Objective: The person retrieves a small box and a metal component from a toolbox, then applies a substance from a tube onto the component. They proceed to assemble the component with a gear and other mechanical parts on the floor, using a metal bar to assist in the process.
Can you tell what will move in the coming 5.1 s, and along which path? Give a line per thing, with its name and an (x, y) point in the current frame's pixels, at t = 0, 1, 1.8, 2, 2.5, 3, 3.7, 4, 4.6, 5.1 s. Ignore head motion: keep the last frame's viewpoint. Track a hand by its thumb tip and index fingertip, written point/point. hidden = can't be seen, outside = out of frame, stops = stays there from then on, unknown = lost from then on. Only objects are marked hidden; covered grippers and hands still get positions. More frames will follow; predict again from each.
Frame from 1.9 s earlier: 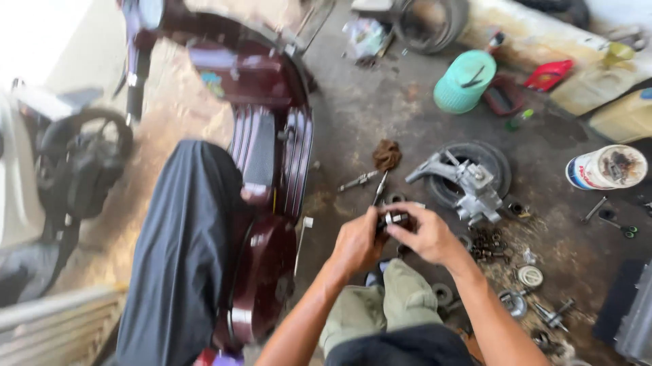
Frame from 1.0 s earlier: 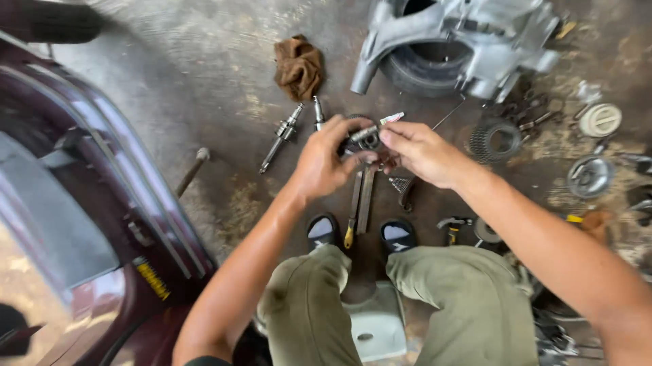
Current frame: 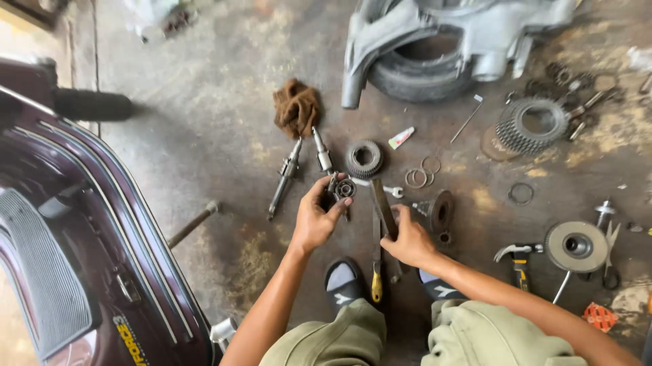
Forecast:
ball bearing: (344, 188) (420, 202) (474, 211) (472, 211) (470, 215) (474, 218) (484, 222) (478, 224) (471, 229) (467, 231)
short steel pin: (333, 183) (322, 304) (407, 213) (412, 212) (418, 218) (421, 223) stops
wooden wire brush: (387, 219) hidden (556, 206) (604, 210) outside (639, 266) (558, 232) (552, 234) (559, 239) (551, 237)
left hand: (354, 203)/(345, 177) (331, 220)/(336, 196) (396, 222)/(392, 219) (397, 222)/(393, 219) (402, 219)/(393, 218) (427, 215)/(423, 223) (442, 230)/(426, 219) stops
right hand: (383, 240)/(393, 210) (435, 197)/(442, 139) (486, 214)/(506, 183) (484, 214)/(505, 186) (483, 215)/(503, 189) (489, 220)/(510, 197) (499, 224)/(521, 207) (492, 228)/(514, 209) (484, 232)/(503, 213) (480, 234)/(499, 215)

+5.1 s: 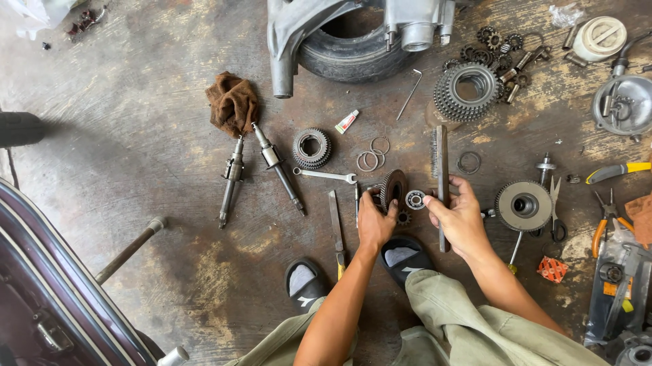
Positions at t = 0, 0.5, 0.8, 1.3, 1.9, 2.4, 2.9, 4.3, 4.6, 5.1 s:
left hand: (396, 202)/(377, 193) (395, 202)/(377, 193) (395, 202)/(377, 192) (396, 201)/(377, 194) (395, 200)/(377, 192) (395, 198)/(377, 191) (394, 197)/(377, 192) (410, 200)/(411, 194) stops

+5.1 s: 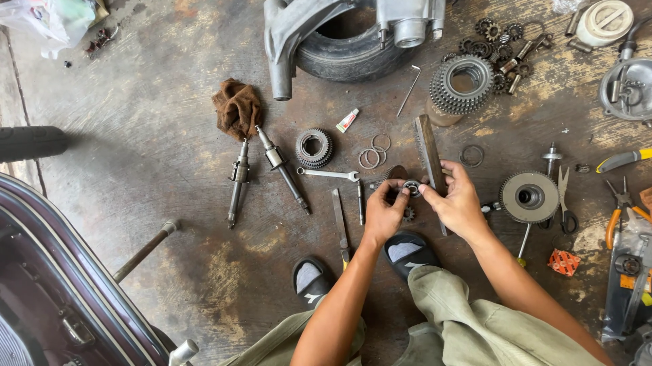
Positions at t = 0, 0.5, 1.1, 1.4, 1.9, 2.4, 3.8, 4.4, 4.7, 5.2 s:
ball bearing: (412, 188) (412, 189) (411, 186) (401, 184) (403, 156) (402, 151) (402, 151) (402, 151) hidden hidden
wooden wire brush: (432, 171) (433, 172) (428, 166) (417, 159) (408, 131) (406, 136) (404, 134) (404, 134) (404, 134) (414, 134)
left hand: (406, 194)/(408, 188) (406, 194)/(407, 188) (401, 185)/(401, 181) (405, 186)/(404, 183) (339, 151)/(303, 127) (334, 160)/(309, 128) (275, 135)/(302, 139) (312, 136)/(299, 139) (290, 129)/(285, 121) (377, 130)/(378, 129)
right hand: (423, 190)/(435, 164) (423, 190)/(436, 166) (420, 186)/(435, 159) (412, 185)/(424, 157) (407, 157)/(416, 129) (414, 152)/(414, 132) (319, 166)/(293, 118) (322, 157)/(302, 120) (320, 142)/(311, 107) (421, 162)/(415, 146)

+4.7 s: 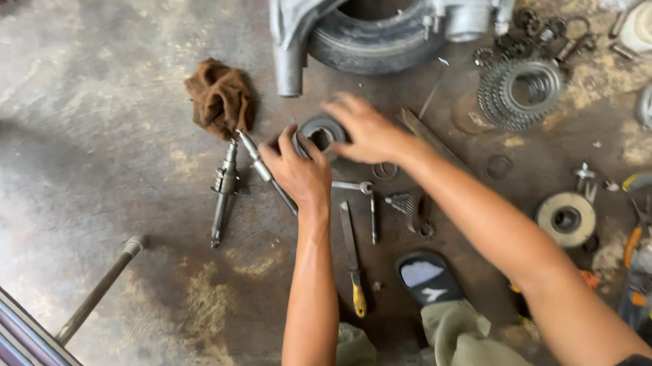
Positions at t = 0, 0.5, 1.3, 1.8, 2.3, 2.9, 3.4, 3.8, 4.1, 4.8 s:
ball bearing: hidden hidden (562, 228) (577, 247) (582, 260) (610, 256) outside (630, 262) (615, 267) (553, 272)
left hand: (301, 135)/(295, 126) (411, 142)/(408, 139) (570, 234)/(555, 223) (596, 258)/(577, 246) (589, 264)/(572, 252) (618, 263)/(599, 245) outside/(642, 256) (628, 268)/(611, 250) (620, 279)/(604, 263) (565, 285)/(553, 269)
right hand: (335, 150)/(324, 106) (442, 172)/(435, 154) (557, 247)/(600, 229) (581, 282)/(612, 259) (583, 293)/(623, 266) (624, 297)/(639, 270) outside (638, 317)/outside (628, 311)/outside (554, 298)/(564, 254)

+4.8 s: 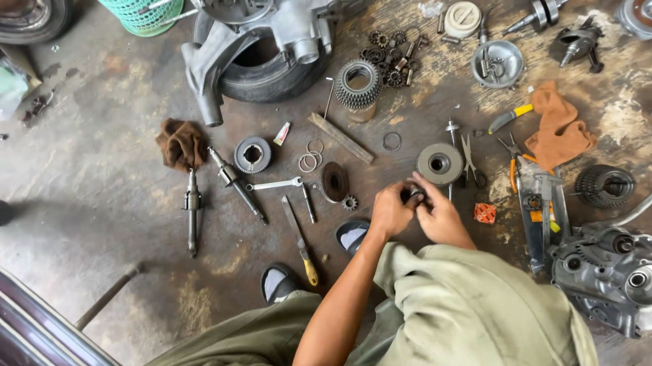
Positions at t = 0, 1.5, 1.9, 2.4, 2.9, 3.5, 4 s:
ball bearing: (415, 193) (378, 190) (374, 188) (348, 185) (278, 199) (274, 191) (289, 186)
left hand: (421, 199)/(415, 192) (384, 194)/(375, 190) (381, 191)/(374, 188) (353, 184)/(346, 182) (281, 194)/(275, 197) (275, 189)/(271, 192) (291, 184)/(286, 185)
right hand: (419, 211)/(409, 175) (387, 214)/(381, 179) (388, 214)/(377, 176) (358, 206)/(356, 179) (322, 196)/(335, 178) (351, 158)/(344, 163) (354, 157)/(345, 158)

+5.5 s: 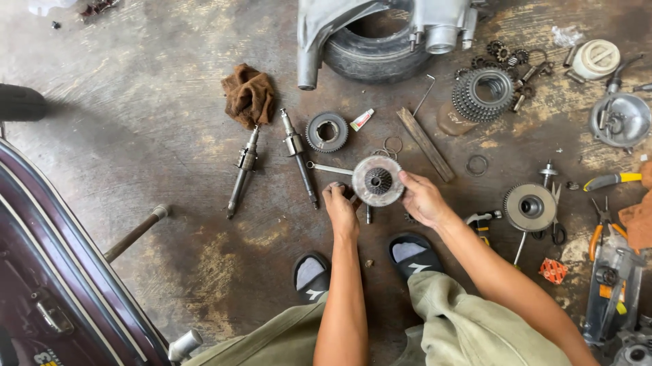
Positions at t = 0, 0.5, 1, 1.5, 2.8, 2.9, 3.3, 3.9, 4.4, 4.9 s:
ball bearing: (337, 188) (299, 198) (291, 194) (294, 193) (329, 173) (348, 170) (494, 181) (535, 220) (550, 217) (622, 217)
rusty stepped cluster gear: (378, 180) (328, 184) (320, 179) (322, 177) (327, 125) stops
left hand: (342, 183)/(338, 182) (309, 184)/(298, 191) (299, 183)/(291, 190) (300, 181)/(294, 189) (319, 163)/(327, 167) (344, 161)/(349, 166) (490, 189)/(488, 171) (535, 235)/(535, 219) (550, 232)/(551, 216) (622, 235)/(628, 218)
right hand: (399, 170)/(390, 169) (338, 151)/(339, 133) (335, 149)/(331, 139) (338, 139)/(322, 122) (370, 161)/(371, 136) (394, 175)/(397, 152) (505, 221)/(527, 179) (529, 281)/(587, 223) (545, 268)/(597, 213) (594, 259)/(640, 210)

